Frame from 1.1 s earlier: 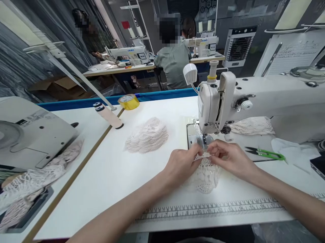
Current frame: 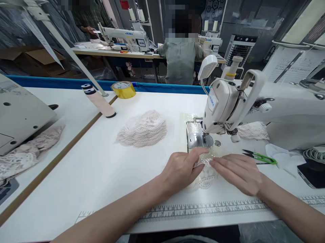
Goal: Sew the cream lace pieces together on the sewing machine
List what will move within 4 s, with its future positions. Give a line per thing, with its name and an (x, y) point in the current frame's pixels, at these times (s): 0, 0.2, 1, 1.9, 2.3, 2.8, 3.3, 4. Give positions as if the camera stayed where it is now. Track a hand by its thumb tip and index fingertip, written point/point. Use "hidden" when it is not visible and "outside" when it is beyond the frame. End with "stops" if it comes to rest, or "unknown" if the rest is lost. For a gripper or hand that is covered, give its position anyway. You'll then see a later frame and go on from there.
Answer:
cream lace piece: (205, 174) (207, 175) (207, 173) (209, 163) (211, 161) (210, 159) (209, 154) (204, 149)
left hand: (200, 161)/(206, 153) (200, 163)/(212, 158) (201, 157)/(203, 148) (210, 162)/(207, 149) (210, 160)/(207, 148) (210, 160)/(208, 147) (210, 159)/(208, 145) (201, 169)/(202, 170)
right hand: (219, 169)/(208, 170) (218, 173)/(211, 180) (205, 150)/(206, 154) (212, 149)/(211, 143) (212, 148)/(210, 141) (213, 147)/(210, 140) (213, 145)/(210, 137) (218, 158)/(220, 164)

